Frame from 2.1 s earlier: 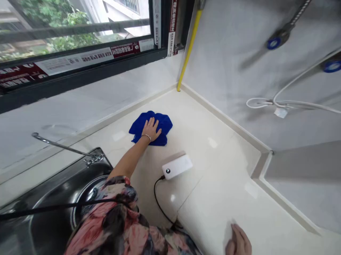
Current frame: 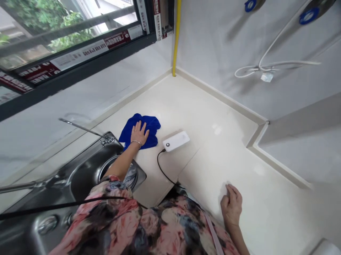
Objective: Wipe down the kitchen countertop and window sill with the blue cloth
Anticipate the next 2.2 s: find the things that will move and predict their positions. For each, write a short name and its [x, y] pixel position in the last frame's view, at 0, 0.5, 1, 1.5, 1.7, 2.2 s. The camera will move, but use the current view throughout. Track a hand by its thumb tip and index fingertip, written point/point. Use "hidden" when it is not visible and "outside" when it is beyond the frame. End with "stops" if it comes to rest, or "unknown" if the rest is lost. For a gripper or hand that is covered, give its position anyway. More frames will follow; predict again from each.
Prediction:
blue cloth: [140, 131] [142, 153] [149, 175] [125, 224] [101, 253] [117, 236]
left hand: [148, 130]/[145, 123] [146, 155]/[144, 146] [151, 179]/[153, 170] [128, 230]/[133, 216] outside/[114, 236] [126, 238]/[130, 221]

